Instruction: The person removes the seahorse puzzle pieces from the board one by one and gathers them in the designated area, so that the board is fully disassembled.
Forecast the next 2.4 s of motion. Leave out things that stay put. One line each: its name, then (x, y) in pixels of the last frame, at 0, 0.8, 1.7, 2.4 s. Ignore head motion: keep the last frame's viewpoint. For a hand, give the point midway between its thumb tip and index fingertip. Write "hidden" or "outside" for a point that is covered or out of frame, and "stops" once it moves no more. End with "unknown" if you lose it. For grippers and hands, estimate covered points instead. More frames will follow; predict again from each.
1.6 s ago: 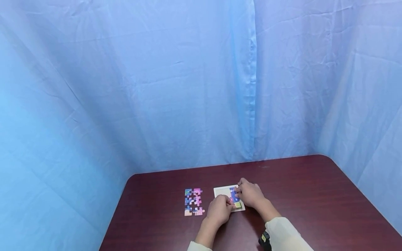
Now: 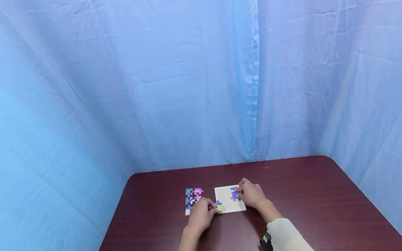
yellow and blue corner puzzle piece: (219, 207) (210, 210) stops
left hand: (219, 209) (211, 212) stops

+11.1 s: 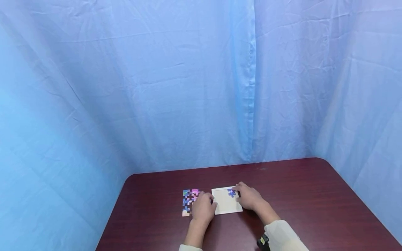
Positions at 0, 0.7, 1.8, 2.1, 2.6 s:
left hand: (218, 200) (230, 198) (234, 195) stops

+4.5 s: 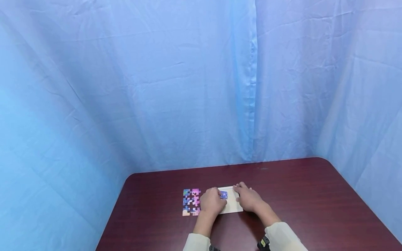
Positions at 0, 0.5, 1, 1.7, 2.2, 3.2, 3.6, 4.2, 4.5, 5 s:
blue and purple corner puzzle piece: (224, 195) (220, 193) (213, 192) (204, 190) stops
left hand: (225, 198) (222, 196) (216, 193) (207, 191) stops

